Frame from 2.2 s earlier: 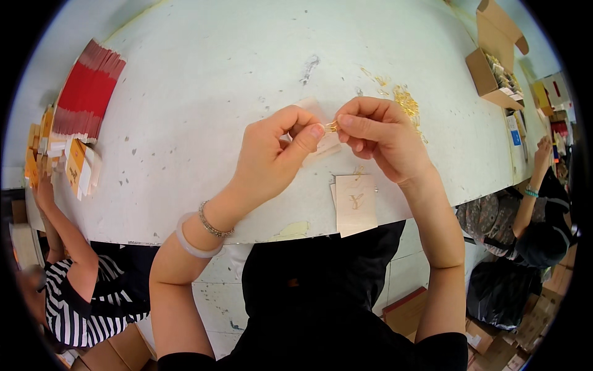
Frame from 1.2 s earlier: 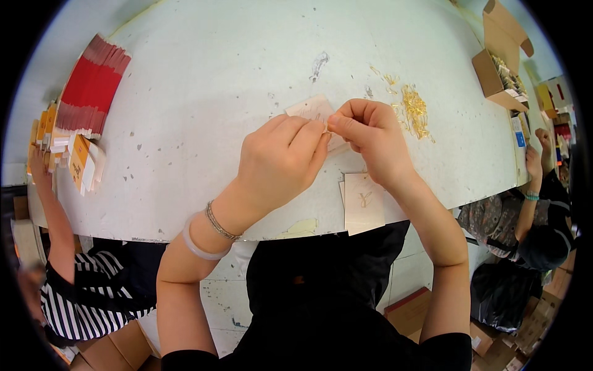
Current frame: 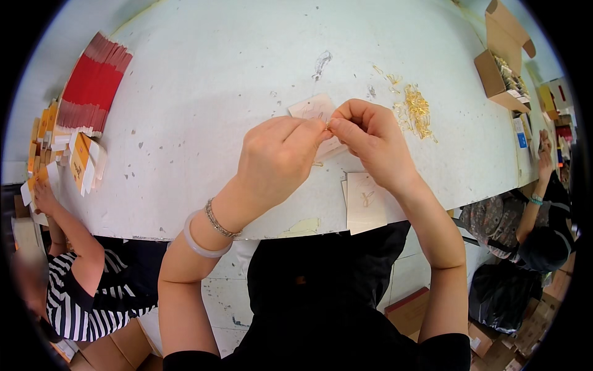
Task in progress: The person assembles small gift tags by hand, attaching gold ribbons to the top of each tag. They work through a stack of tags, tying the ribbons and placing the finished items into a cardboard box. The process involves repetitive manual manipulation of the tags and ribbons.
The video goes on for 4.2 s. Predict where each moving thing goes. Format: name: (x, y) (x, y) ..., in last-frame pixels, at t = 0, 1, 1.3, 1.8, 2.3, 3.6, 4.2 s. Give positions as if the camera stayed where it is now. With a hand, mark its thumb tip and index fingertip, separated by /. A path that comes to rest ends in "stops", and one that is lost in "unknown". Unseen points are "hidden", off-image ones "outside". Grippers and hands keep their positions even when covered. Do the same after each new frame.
cream gift tag with gold logo: (316, 112) (319, 105) (326, 122) (344, 135) (379, 210) (375, 199) (375, 199)
cream gift tag with gold logo: hidden hidden hidden hidden (335, 132) (334, 114) (324, 138)
small bunch of gold pins: (327, 125) hidden hidden hidden hidden (364, 125) (349, 125)
left hand: (325, 131)/(319, 130) (311, 114)/(297, 87) (317, 112)/(304, 96) (337, 122)/(323, 128) (326, 112)/(318, 103) (321, 112)/(337, 100) (333, 133)/(334, 129)
right hand: (333, 121)/(333, 134) (337, 89)/(340, 98) (337, 82)/(342, 91) (359, 75)/(363, 78) (389, 161)/(390, 165) (372, 128)/(371, 119) (357, 125)/(357, 128)

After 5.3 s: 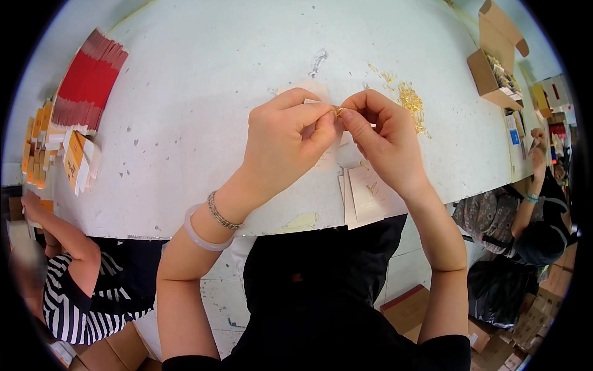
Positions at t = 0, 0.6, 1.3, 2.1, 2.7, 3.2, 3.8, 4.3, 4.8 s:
cream gift tag with gold logo: (315, 125) (333, 112) (358, 132) (373, 196) stops
cream gift tag with gold logo: hidden hidden hidden (306, 103) (306, 85) (319, 96) (322, 95) (324, 98) (330, 104)
left hand: (324, 115)/(329, 111) (322, 111)/(317, 90) (341, 139)/(344, 118) (300, 103)/(283, 92) (295, 104)/(307, 85) (323, 116)/(322, 111) (324, 118)/(327, 115) (320, 111)/(323, 100) (319, 114)/(316, 106)
right hand: (345, 113)/(342, 119) (356, 96)/(354, 105) (374, 88)/(375, 91) (376, 161)/(378, 153) (336, 122)/(336, 125) (347, 112)/(345, 112) (340, 114)/(340, 121) (354, 96)/(351, 108) (350, 89)/(358, 98)

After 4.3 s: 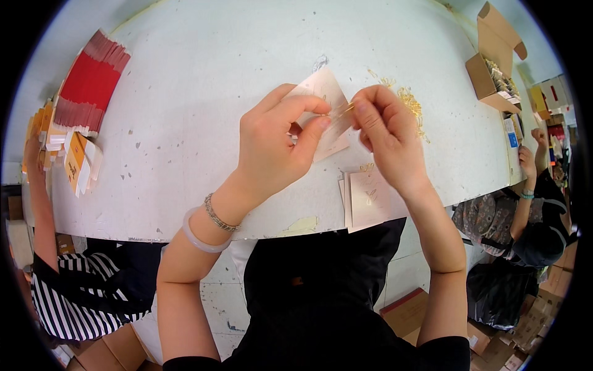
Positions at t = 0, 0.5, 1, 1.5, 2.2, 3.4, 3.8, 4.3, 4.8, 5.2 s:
cream gift tag with gold logo: (324, 104) (331, 109) (328, 116) (368, 158) (365, 199) (372, 197) stops
small bunch of gold pins: (347, 109) hidden hidden hidden hidden (354, 146) (354, 152) (357, 143) (350, 138) (350, 135)
left hand: (321, 116)/(323, 105) (320, 119)/(316, 111) (318, 113)/(316, 107) (352, 166)/(348, 131) (346, 189)/(349, 175) (346, 149)/(347, 144) (343, 150)/(345, 145) (339, 144)/(347, 134) (334, 141)/(344, 133) (329, 142)/(338, 132)
right hand: (354, 101)/(351, 113) (350, 95)/(357, 104) (354, 93)/(361, 102) (377, 110)/(382, 113) (372, 167)/(377, 163) (361, 142)/(360, 149) (358, 145)/(358, 154) (363, 136)/(363, 147) (357, 136)/(358, 146) (354, 130)/(349, 144)

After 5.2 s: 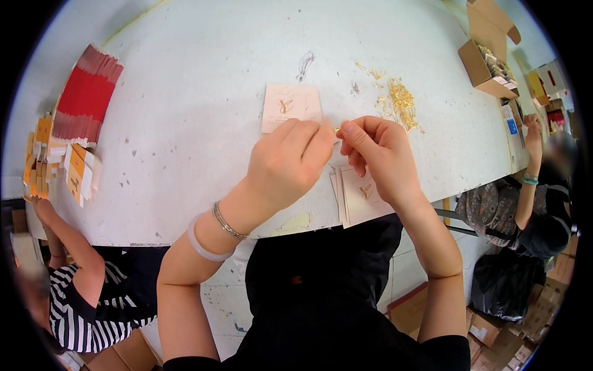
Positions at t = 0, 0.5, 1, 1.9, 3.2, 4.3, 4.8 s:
cream gift tag with gold logo: (287, 108) (285, 111) (315, 121) (335, 125) (383, 213) (369, 193) (369, 193)
small bunch of gold pins: (338, 131) (353, 121) hidden hidden hidden hidden hidden
left hand: (318, 138)/(325, 129) (273, 107)/(262, 83) (299, 115)/(295, 105) (318, 129)/(315, 121) (340, 179)/(346, 161) (348, 185)/(349, 163) (335, 143)/(343, 128)
right hand: (342, 125)/(339, 140) (360, 112)/(356, 122) (333, 106)/(337, 113) (349, 102)/(352, 107) (389, 186)/(388, 189) (393, 121)/(395, 115) (349, 136)/(350, 133)

